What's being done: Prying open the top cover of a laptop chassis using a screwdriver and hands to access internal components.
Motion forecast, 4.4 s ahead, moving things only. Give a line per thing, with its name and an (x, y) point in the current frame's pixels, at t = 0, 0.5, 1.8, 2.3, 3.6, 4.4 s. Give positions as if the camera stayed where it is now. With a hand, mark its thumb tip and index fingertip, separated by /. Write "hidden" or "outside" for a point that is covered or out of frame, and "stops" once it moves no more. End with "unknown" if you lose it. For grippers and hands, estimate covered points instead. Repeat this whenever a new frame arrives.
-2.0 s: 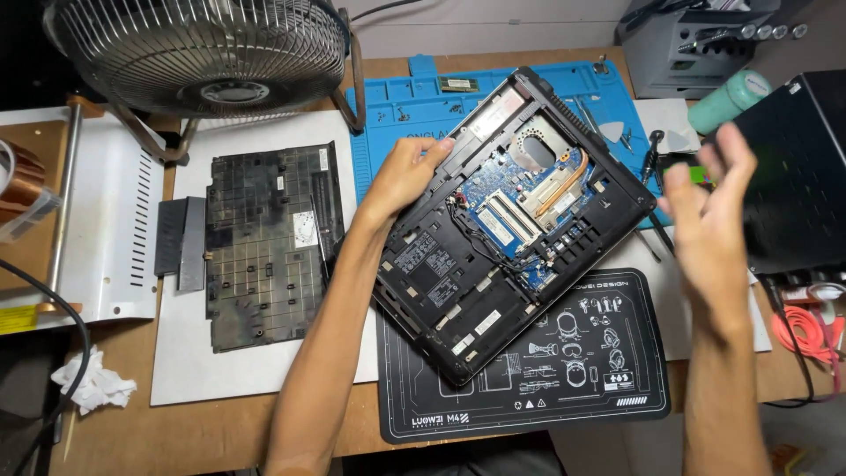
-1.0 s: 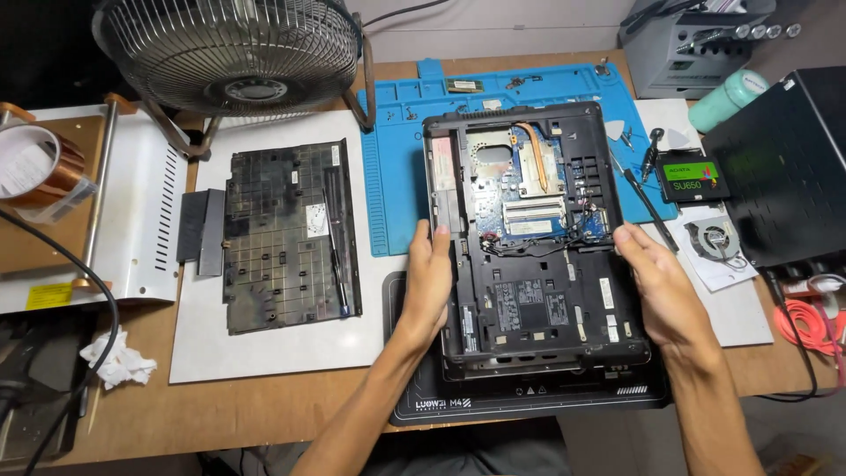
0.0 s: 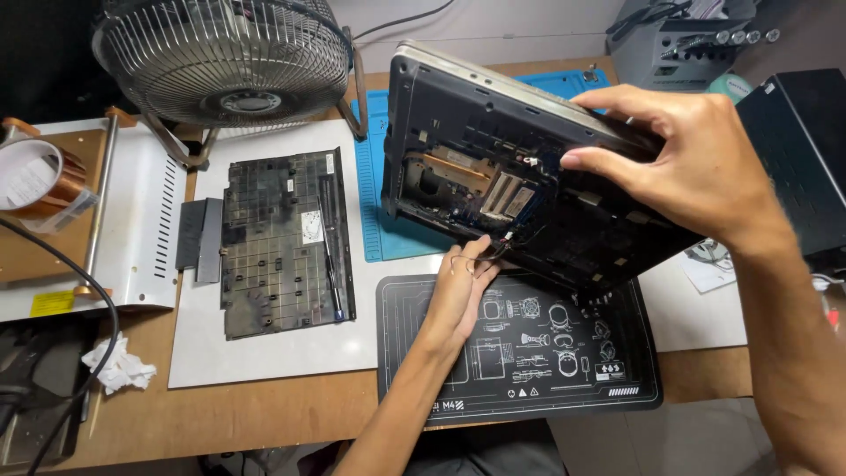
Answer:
partly disassembled laptop: (529, 178) (507, 172) (523, 184) (505, 203) (506, 224) (500, 224)
left hand: (485, 242)/(455, 245) (442, 246)/(444, 239) (486, 208)/(499, 176) (506, 283)/(483, 255) (526, 320)/(493, 280) (538, 248)/(487, 214)
right hand: (565, 163)/(573, 111) (522, 167)/(529, 118) (608, 156)/(577, 146) (610, 92)/(616, 87) (621, 146)/(626, 133) (576, 173)/(574, 154)

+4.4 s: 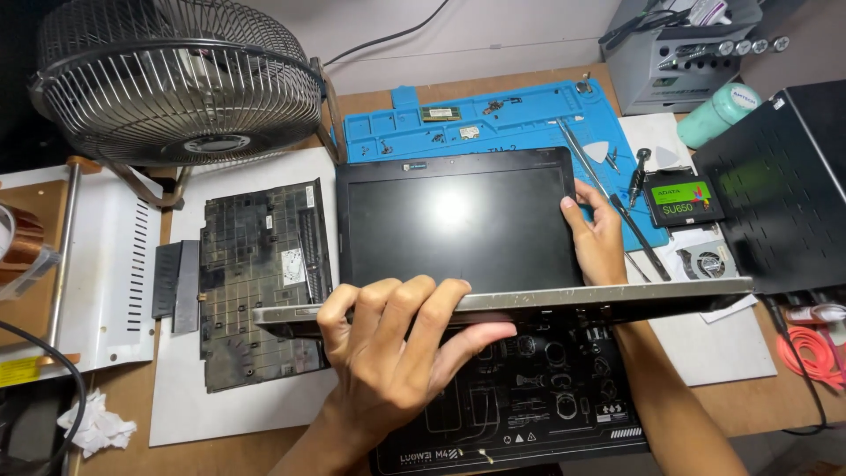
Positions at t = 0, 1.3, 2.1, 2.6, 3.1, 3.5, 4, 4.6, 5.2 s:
partly disassembled laptop: (482, 271) (485, 245) (475, 247) (473, 253) (474, 248) (477, 249) (458, 243) stops
thin metal pry tool: (636, 267) (636, 267) (632, 271) (629, 274) (649, 303) (676, 317) (842, 282) (789, 283) (757, 294)
left hand: (515, 326)/(456, 290) (484, 225)/(434, 186) (487, 215)/(437, 179) (490, 214)/(436, 183) (487, 215)/(438, 185) (549, 226)/(513, 192) (613, 194)/(590, 177) (613, 181)/(598, 175) (611, 178)/(594, 186)
right hand: (566, 201)/(564, 179) (702, 207)/(689, 198) (640, 274)/(639, 264) (640, 299)/(650, 279) (681, 343)/(687, 363) (696, 374)/(685, 369) (777, 258)/(776, 262) (725, 218)/(735, 222) (701, 214)/(705, 224)

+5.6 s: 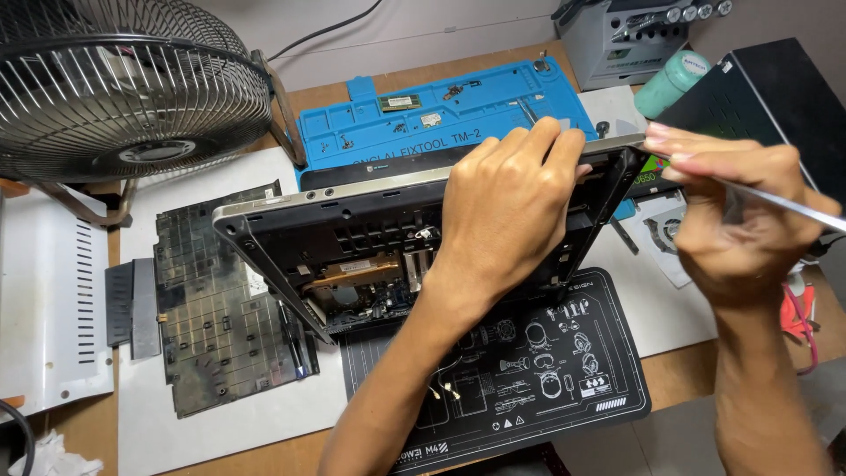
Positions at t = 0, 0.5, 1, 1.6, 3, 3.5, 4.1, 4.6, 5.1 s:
partly disassembled laptop: (430, 231) (427, 233) (423, 231) (435, 238) (425, 233) (426, 235) (434, 256) (426, 274) (424, 258)
thin metal pry tool: (760, 197) (773, 247) (724, 258) (733, 129) (736, 90) (606, 238) hidden hidden (608, 278)
left hand: (584, 158)/(560, 165) (576, 163)/(561, 162) (574, 157)/(560, 159) (566, 161)/(590, 151) (561, 160)/(571, 167) (510, 176)/(531, 162) (548, 188)/(565, 207) (570, 247)/(585, 270) (535, 203)/(556, 219)
right hand: (677, 146)/(684, 162) (679, 163)/(671, 174) (666, 174)/(640, 175) (673, 127)/(689, 132) (683, 127)/(694, 116) (619, 243)/(608, 237) (623, 246)/(640, 260) (624, 221)/(624, 220) (645, 213)/(650, 216)

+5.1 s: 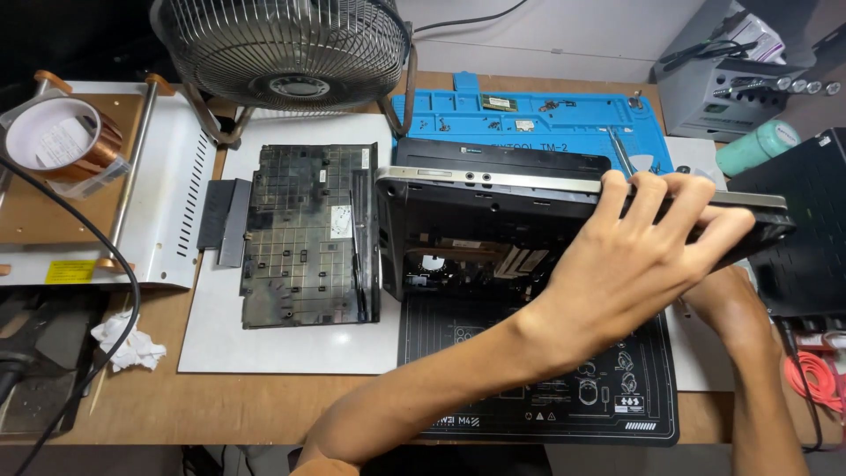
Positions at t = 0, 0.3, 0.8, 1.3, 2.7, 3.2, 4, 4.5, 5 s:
left hand: (687, 201)/(703, 219) (663, 190)/(678, 187) (674, 212)/(663, 191) (451, 174)/(440, 142) (450, 183)/(426, 150) (375, 176)/(390, 140) (380, 183)/(394, 178) (377, 189)/(391, 188) (381, 189)/(396, 168)
right hand: (732, 253)/(732, 259) (684, 277)/(691, 284) (666, 276)/(692, 298) (799, 212)/(786, 206) (438, 157)/(455, 132) (418, 141)/(435, 149) (426, 107)/(445, 113) (413, 120)/(428, 118) (423, 109)/(442, 114)

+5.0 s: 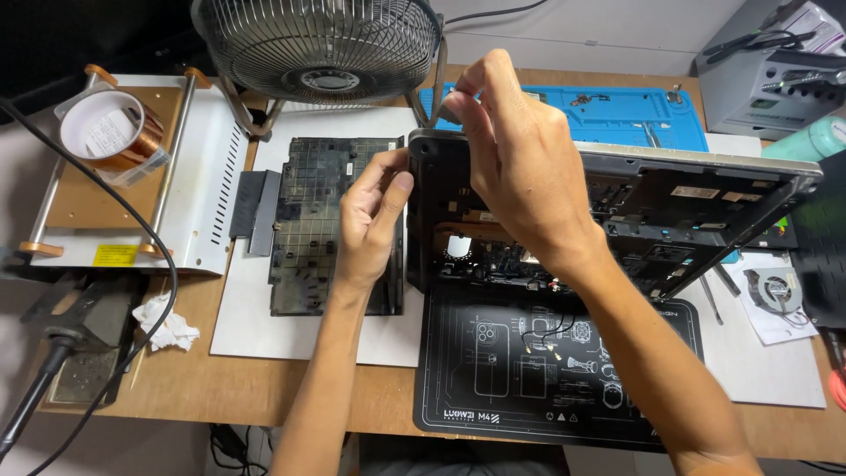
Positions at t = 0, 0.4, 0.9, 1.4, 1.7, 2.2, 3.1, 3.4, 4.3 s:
partly disassembled laptop: (588, 218) (590, 213) (590, 219) (578, 222) (578, 224) (584, 219) (569, 224) (570, 224) (578, 228)
left hand: (408, 177)/(423, 157) (399, 184)/(421, 185) (402, 184)/(420, 193) (403, 186)/(417, 200) (406, 189)/(416, 209) (405, 187)/(416, 166) (398, 177)/(392, 172) (381, 177)/(371, 173) (322, 177)/(312, 156)
right hand: (453, 96)/(471, 101) (412, 190)/(400, 195) (417, 202)/(394, 209) (430, 195)/(394, 223) (426, 199)/(389, 227) (427, 199)/(392, 210) (381, 178)/(381, 176) (377, 179)/(380, 173) (336, 158)/(336, 149)

